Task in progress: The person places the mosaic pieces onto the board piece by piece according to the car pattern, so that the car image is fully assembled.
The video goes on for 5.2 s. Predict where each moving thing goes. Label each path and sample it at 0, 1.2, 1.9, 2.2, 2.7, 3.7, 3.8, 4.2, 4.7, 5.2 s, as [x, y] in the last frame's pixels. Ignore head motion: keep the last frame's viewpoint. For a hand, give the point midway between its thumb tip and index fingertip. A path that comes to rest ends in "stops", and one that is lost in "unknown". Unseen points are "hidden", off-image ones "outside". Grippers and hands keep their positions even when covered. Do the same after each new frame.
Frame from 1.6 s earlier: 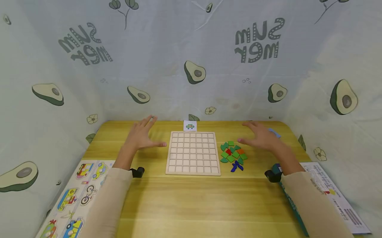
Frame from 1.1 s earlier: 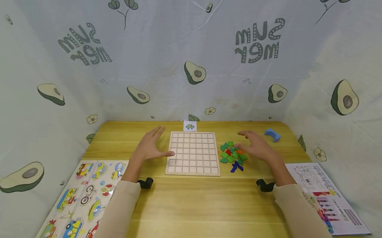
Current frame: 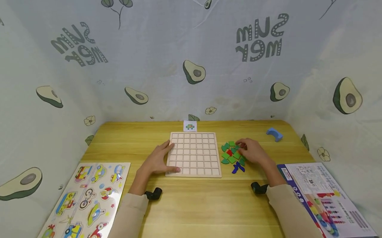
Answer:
dark green quarter-circle tile: [238, 147] [239, 146] [235, 142] [225, 142] [208, 142] [188, 145] stops
right hand: [244, 147] [247, 146] [244, 143] [233, 142] [215, 144] [195, 146] [194, 146] [194, 146] [196, 145] [219, 144]

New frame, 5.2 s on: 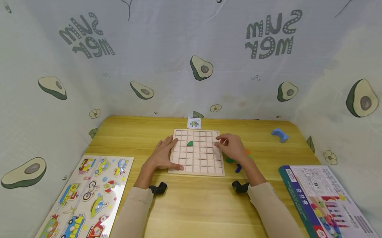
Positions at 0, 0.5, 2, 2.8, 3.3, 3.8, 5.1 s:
light green square tile: [235, 142] [235, 142] [225, 140] [203, 143] [199, 144] stops
right hand: [223, 143] [241, 142] [234, 142] [212, 145] [207, 145] [204, 145] [237, 145]

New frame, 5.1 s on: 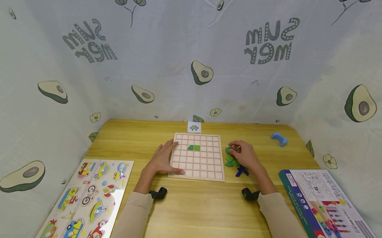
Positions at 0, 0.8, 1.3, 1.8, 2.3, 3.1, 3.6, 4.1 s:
dark green quarter-circle tile: [230, 148] [233, 147] [233, 147] [227, 147] [215, 148] [205, 148] stops
right hand: [237, 149] [240, 148] [241, 147] [235, 148] [223, 150] [212, 149] stops

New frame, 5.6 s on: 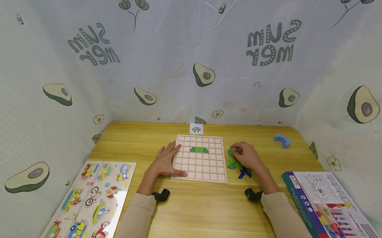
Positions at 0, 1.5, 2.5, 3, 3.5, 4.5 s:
dark green quarter-circle tile: [232, 160] [222, 151] [196, 152] [187, 154] stops
right hand: [239, 151] [230, 152] [203, 154] [195, 155] [193, 155] [211, 153]

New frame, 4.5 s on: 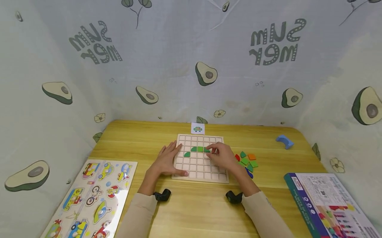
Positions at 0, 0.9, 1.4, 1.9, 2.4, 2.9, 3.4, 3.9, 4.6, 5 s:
light green square tile: hidden hidden [229, 157] [231, 156] [231, 156] [222, 152] [208, 154] [200, 154] [194, 154] [194, 154]
right hand: [213, 153] [240, 156] [239, 157] [240, 159] [241, 158] [230, 154] [217, 156] [208, 157] [202, 156] [202, 156]

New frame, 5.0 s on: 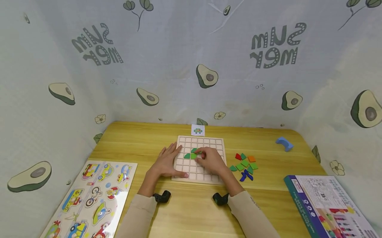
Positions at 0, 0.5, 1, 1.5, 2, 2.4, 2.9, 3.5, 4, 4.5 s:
orange square tile: [251, 159] [251, 159] [251, 159] [251, 158] [251, 158] [251, 158] [251, 157] [247, 155] [230, 155] [213, 155]
right hand: [202, 157] [206, 156] [229, 153] [250, 156] [257, 159] [258, 159] [259, 160] [254, 157] [237, 156] [221, 158]

